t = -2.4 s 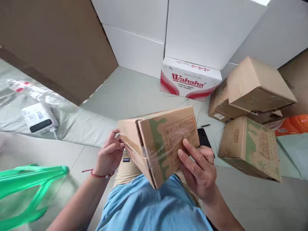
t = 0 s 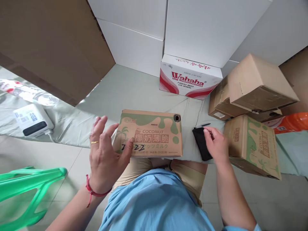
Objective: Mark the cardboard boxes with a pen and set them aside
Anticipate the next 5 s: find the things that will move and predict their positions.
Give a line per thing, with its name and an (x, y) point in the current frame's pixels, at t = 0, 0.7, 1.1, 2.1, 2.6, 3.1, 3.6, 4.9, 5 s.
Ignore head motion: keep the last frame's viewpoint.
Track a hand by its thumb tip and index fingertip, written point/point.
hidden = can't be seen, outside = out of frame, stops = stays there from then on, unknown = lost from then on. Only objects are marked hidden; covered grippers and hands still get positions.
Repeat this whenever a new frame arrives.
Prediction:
black and clear pen: (206, 124) (209, 113) (193, 116) (188, 118) (188, 119) (189, 119) (191, 119) stops
left hand: (135, 140)/(127, 126) (165, 120)/(165, 114) (165, 119)/(162, 117) stops
right hand: (203, 131)/(200, 130) (208, 118)/(210, 118) (186, 113)/(186, 114) (182, 117)/(181, 120) (182, 115)/(181, 118) (184, 115)/(183, 118) (186, 115)/(185, 118) (183, 118)/(182, 122) (182, 117)/(181, 121)

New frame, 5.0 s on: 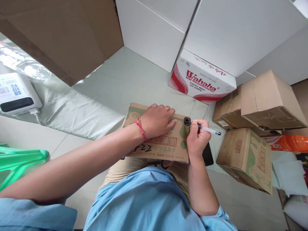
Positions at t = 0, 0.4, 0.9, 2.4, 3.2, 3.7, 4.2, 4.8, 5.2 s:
brown and green cardboard box marked 2422: (159, 139) (158, 138) (157, 139) (157, 139) (157, 139) (157, 139) (157, 139) (152, 127) (133, 94)
black and clear pen: (205, 128) (207, 130) (222, 144) (217, 145) stops
black smartphone: (208, 155) (208, 155) (208, 155) (206, 146) (191, 147) (212, 148) (201, 149) stops
left hand: (175, 120)/(170, 116) (175, 120)/(170, 116) (173, 119)/(169, 116) (173, 120)/(170, 115) (174, 118)/(170, 114) (172, 117)/(172, 109) (108, 112)/(111, 110) (122, 110)/(120, 113) unknown
right hand: (195, 122)/(191, 125) (197, 125)/(193, 128) (223, 145)/(215, 138) (195, 151)/(207, 144) (172, 151)/(198, 141) (196, 153)/(215, 146) (194, 155)/(206, 150) (172, 150)/(175, 137) (148, 95)/(152, 83)

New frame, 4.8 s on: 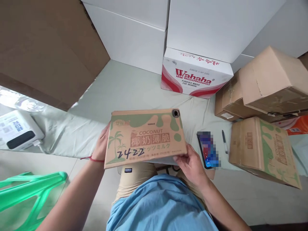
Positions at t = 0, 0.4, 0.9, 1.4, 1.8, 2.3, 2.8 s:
brown and green cardboard box marked 2422: (146, 138) (121, 107) (99, 79) stops
brown and green taped cardboard box: (263, 150) (263, 150) (263, 150) (263, 150) (261, 151) (262, 151) (243, 187)
right hand: (173, 156)/(176, 141) (136, 106)/(141, 91) (197, 147)/(193, 148) unknown

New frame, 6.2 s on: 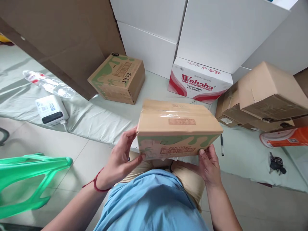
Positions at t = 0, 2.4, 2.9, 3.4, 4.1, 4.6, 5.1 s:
brown and green taped cardboard box: (177, 128) (154, 137) (128, 146) (156, 122) (170, 131) (174, 126) (167, 124)
black and clear pen: (222, 144) (222, 144) (222, 144) (222, 144) (222, 144) (221, 138) (262, 149)
right hand: (201, 149)/(202, 137) (183, 147)/(181, 141) (178, 175)/(179, 150) (195, 151)/(187, 137) (199, 147)/(196, 151) (219, 141)/(220, 140) (245, 146)/(240, 140)

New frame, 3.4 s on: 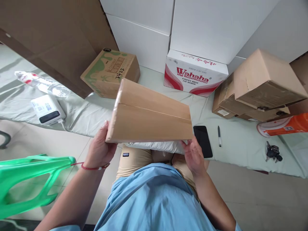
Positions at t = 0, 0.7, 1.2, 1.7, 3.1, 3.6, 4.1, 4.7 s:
brown and green taped cardboard box: (149, 114) (162, 121) (165, 117) (160, 118) (158, 127) (160, 128) (161, 130) (161, 131)
black and clear pen: (219, 136) (219, 136) (218, 130) (256, 134) (211, 86) (211, 84) (208, 83) (213, 87)
left hand: (108, 121)/(113, 128) (128, 136)/(123, 119) (172, 143)/(180, 134) (184, 146)/(188, 121) (188, 144)/(187, 122) stops
right hand: (191, 142)/(183, 129) (196, 139)/(194, 143) (216, 133)/(217, 132) (240, 135)/(235, 130) (193, 98)/(188, 106) (195, 95)/(189, 104) (191, 91)/(187, 100) (194, 93)/(189, 100)

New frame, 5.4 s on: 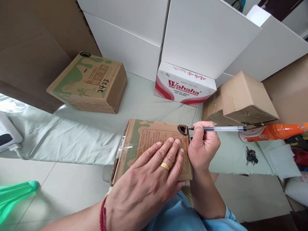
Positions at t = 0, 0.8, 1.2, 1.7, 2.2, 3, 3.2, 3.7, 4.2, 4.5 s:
brown and green taped cardboard box: (152, 148) (152, 146) (150, 147) (137, 152) (162, 123) (163, 97) (162, 96) (159, 97) (162, 98) (162, 98)
black and clear pen: (218, 129) (215, 135) (232, 148) (216, 155) stops
right hand: (199, 125)/(193, 129) (192, 129)/(186, 132) (215, 137)/(211, 134) (221, 156)/(220, 146) (195, 146)/(185, 129) (184, 143)/(177, 129) (183, 144)/(175, 129) (194, 160)/(204, 154) (190, 160)/(200, 153) (192, 160)/(200, 153)

